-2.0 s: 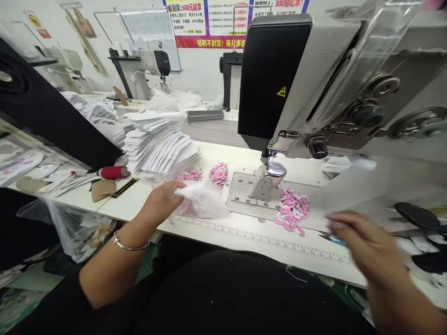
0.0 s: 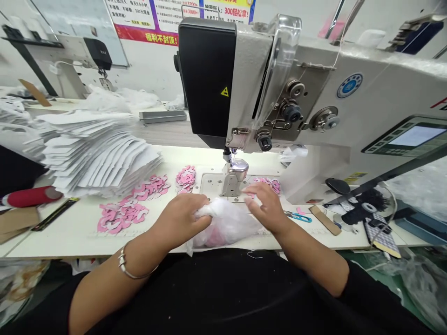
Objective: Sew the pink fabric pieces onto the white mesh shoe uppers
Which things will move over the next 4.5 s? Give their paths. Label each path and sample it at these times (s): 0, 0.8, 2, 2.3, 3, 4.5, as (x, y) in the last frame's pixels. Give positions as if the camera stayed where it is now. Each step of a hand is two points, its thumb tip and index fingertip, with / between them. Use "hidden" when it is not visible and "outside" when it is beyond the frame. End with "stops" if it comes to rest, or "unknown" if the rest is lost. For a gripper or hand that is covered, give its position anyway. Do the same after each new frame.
white plastic bag: (225, 221) (224, 226) (237, 223) (242, 225) (237, 229) (225, 253)
left hand: (207, 215)/(205, 214) (207, 215)/(204, 209) (206, 223)/(204, 226) (209, 261)/(205, 263) (233, 233)/(237, 219) (205, 196)/(212, 201)
right hand: (243, 196)/(240, 190) (256, 202)/(246, 203) (278, 204)/(280, 208) (291, 208)/(294, 209) (263, 247)/(253, 232) (251, 235)/(256, 195)

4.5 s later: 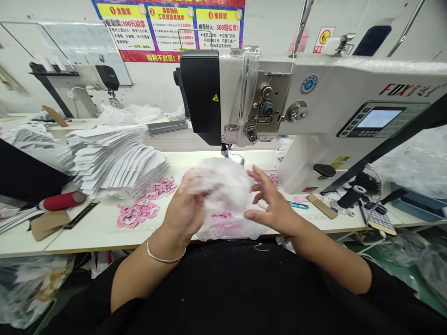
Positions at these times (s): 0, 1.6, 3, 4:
white plastic bag: (225, 226) (244, 219) (234, 213) (228, 209)
clear crinkled plastic bag: (222, 184) hidden (302, 211) (302, 211)
left hand: (206, 179)/(212, 185) (229, 229)/(236, 211) (237, 225)/(241, 216) unknown

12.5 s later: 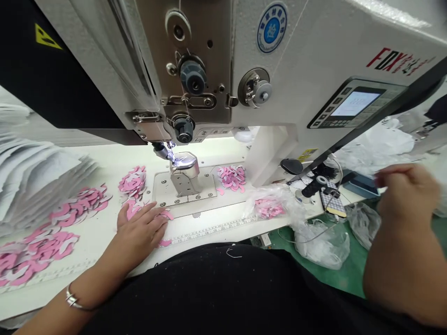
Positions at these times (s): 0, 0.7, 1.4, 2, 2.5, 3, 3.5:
clear crinkled plastic bag: (283, 209) (235, 224) (205, 247) (209, 232) (211, 234) (222, 228) (224, 208)
batch of pink fabric pieces: (145, 218) (115, 241) stops
small packet of pink fabric pieces: (269, 207) (225, 228) (222, 232) (220, 236) (223, 240) (228, 240) (232, 239)
left hand: (165, 225)/(167, 222) (193, 227)/(195, 215) (200, 230)/(183, 229) (203, 238)/(202, 222) (181, 241)/(185, 239) (184, 256)/(193, 258) unknown
right hand: (363, 180)/(357, 174) (246, 215)/(235, 208) (212, 231)/(202, 215) (223, 226)/(218, 215) (231, 210)/(235, 215) (232, 206)/(238, 213) (275, 187)/(279, 189)

